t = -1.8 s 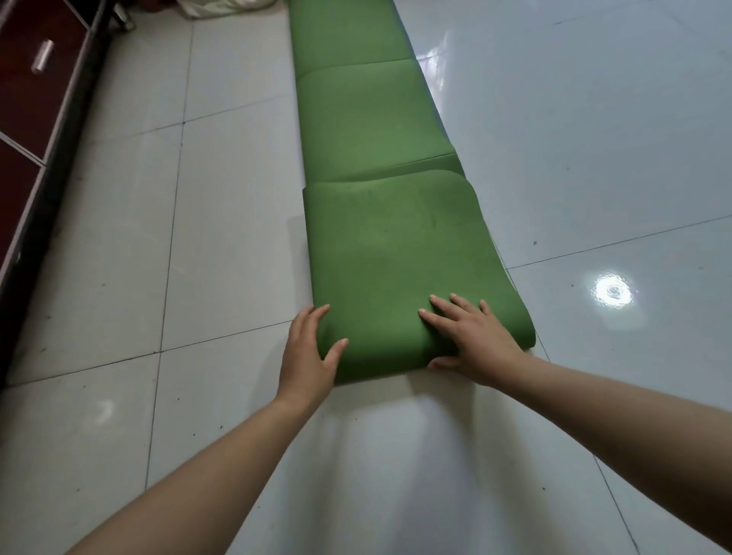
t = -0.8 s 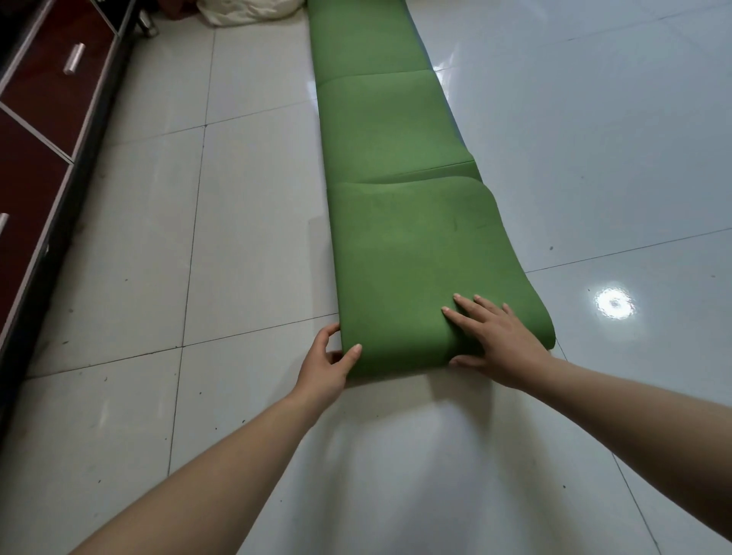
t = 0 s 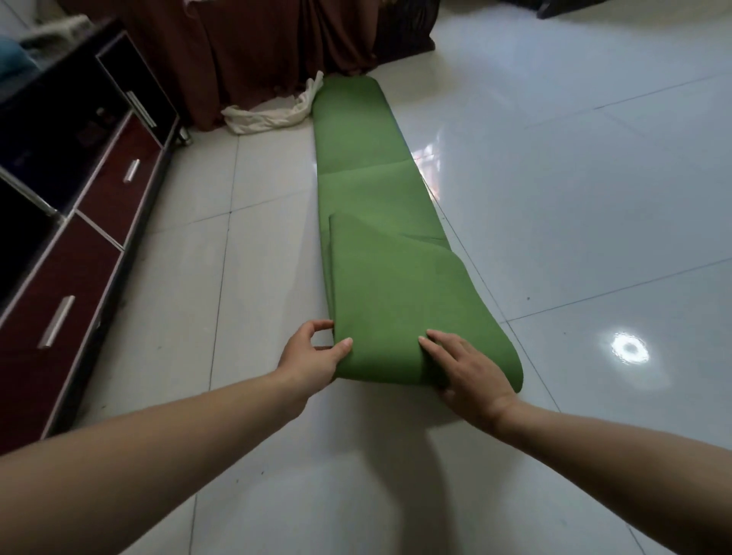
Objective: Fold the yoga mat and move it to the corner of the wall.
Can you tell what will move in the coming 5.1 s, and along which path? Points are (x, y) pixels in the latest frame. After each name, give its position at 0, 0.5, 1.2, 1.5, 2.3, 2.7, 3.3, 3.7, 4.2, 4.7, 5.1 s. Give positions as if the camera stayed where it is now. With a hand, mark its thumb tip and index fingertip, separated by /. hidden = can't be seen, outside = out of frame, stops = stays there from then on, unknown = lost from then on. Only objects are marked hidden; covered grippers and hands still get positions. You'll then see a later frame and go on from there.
green yoga mat: (389, 246) (384, 238) (381, 229) (368, 226) (331, 200) (287, 216) (355, 187) (372, 188) (369, 212) (356, 211) (361, 209)
left hand: (349, 337)/(338, 321) (358, 373)/(360, 304) (341, 339)/(348, 305) (313, 336)/(317, 300) (276, 301)/(296, 270) (251, 244)/(248, 228) (290, 165)/(283, 157) (323, 189)/(308, 161) (344, 221)/(341, 203) (341, 261)/(349, 240) (344, 284)/(348, 264)
right hand: (443, 399)/(425, 345) (453, 357)/(432, 322) (472, 338)/(459, 301) (460, 320)/(448, 288) (490, 271)/(463, 243) (394, 205)/(379, 190) (380, 164)/(374, 152) (380, 173)/(377, 168) (375, 232)/(379, 207) (368, 267)/(370, 239) (372, 276)/(368, 254)

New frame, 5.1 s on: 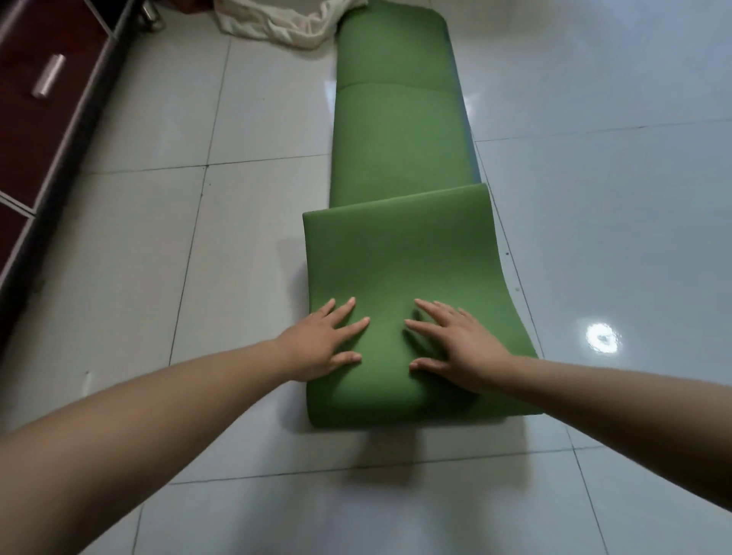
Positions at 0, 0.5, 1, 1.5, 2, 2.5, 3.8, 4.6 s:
green yoga mat: (406, 240) (408, 235) (408, 236) (411, 222) (408, 187) (409, 175) (450, 175) (425, 184)
left hand: (361, 356)/(369, 314) (369, 359)/(376, 318) (368, 378)/(379, 339) (369, 376)/(379, 316) (361, 302)/(378, 251) (356, 273)/(356, 214) (337, 145)/(320, 92) (354, 140)/(346, 91)
right hand: (406, 362)/(402, 313) (418, 395)/(406, 322) (432, 416)/(416, 352) (435, 353)/(423, 307) (438, 296)/(429, 243) (443, 263)/(430, 209) (512, 192)/(500, 156) (416, 132)/(444, 66)

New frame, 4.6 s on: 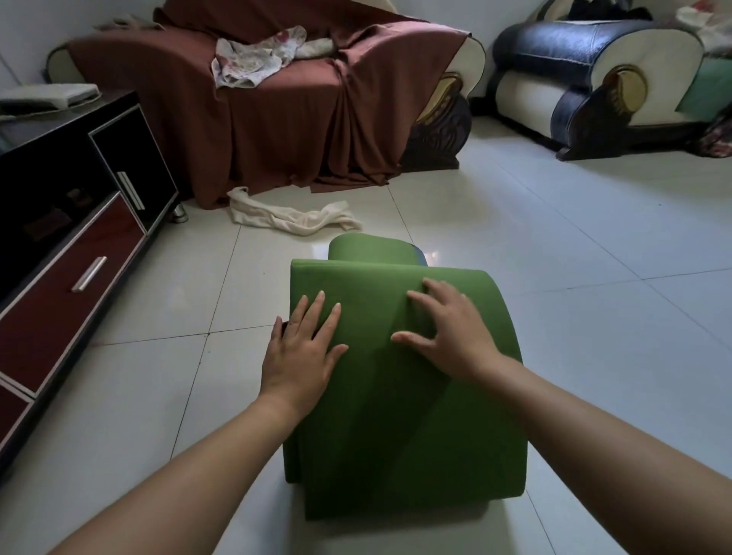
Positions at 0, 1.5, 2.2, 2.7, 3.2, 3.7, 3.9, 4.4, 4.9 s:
green yoga mat: (403, 372) (379, 347) (383, 346) (383, 347) (388, 346) (376, 369) (368, 367) (373, 371) (343, 404)
left hand: (344, 340)/(337, 302) (329, 422)/(292, 378) (335, 418)/(302, 370) (332, 436)/(302, 393) (334, 397)/(305, 361) (306, 417)/(286, 377) (290, 391)/(275, 348) (284, 392)/(252, 341) (258, 410)/(228, 359)
right hand: (392, 335)/(407, 285) (378, 395)/(390, 358) (383, 430)/(384, 380) (386, 430)/(392, 375) (396, 445)/(408, 361) (383, 466)/(389, 387) (377, 452)/(384, 378) (359, 424)/(374, 338) (331, 475)/(332, 356)

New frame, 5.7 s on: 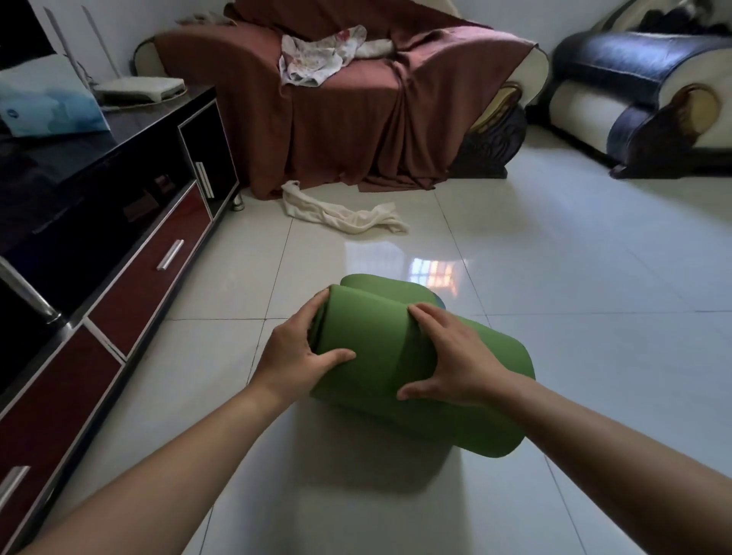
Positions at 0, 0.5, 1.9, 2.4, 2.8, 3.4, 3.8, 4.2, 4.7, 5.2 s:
green yoga mat: (414, 360) (373, 308) (380, 283) (375, 289) (377, 289) (377, 278) (377, 273) (383, 228) (384, 231) (388, 223)
left hand: (354, 354)/(331, 284) (331, 295)/(316, 244) (331, 261)/(315, 250) (333, 285)/(315, 273) (331, 298)/(315, 296) (333, 294)/(316, 294) (331, 306)/(318, 289) (348, 230)/(332, 226) (348, 234)/(332, 225) (344, 249)/(338, 200)
right hand: (397, 393)/(409, 300) (377, 332)/(387, 256) (357, 268)/(362, 248) (358, 278)/(365, 257) (361, 278)/(371, 259) (366, 309)/(364, 283) (369, 291)/(371, 273) (367, 266)/(374, 230) (366, 271)/(378, 238) (369, 254)/(376, 222)

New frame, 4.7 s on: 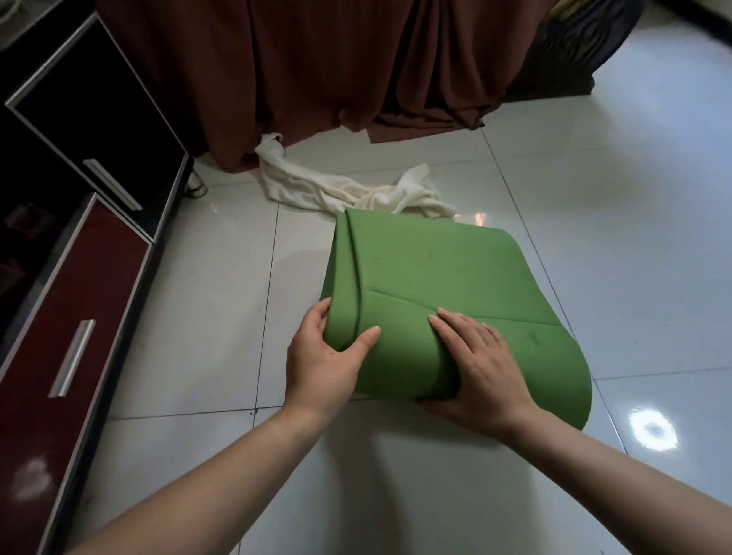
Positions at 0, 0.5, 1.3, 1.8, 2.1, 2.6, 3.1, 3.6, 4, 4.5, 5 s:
green yoga mat: (446, 311) (452, 296) hidden hidden hidden hidden hidden hidden hidden hidden hidden
left hand: (377, 330)/(343, 300) (371, 351)/(350, 259) unknown
right hand: (417, 399)/(431, 316) (418, 355)/(425, 280) unknown

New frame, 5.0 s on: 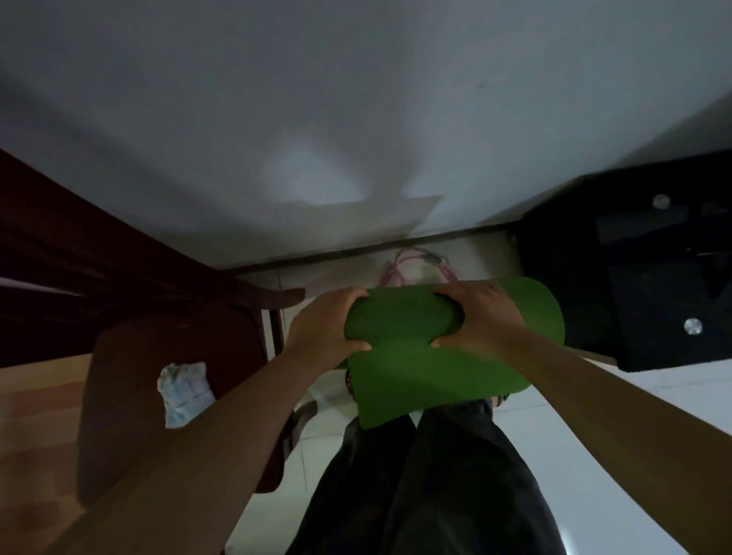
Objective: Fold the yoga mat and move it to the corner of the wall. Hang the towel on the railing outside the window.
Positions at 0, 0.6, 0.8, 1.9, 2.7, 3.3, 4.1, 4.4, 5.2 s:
green yoga mat: (446, 346) (394, 323) (353, 316) (353, 316) hidden hidden hidden hidden hidden
left hand: (375, 349)/(366, 293) (344, 309)/(335, 275) (347, 302)/(336, 267) (560, 358)/(544, 248) unknown
right hand: (430, 344)/(429, 286) (388, 300)/(386, 270) (379, 282)/(381, 254) (646, 457)/(652, 350) unknown

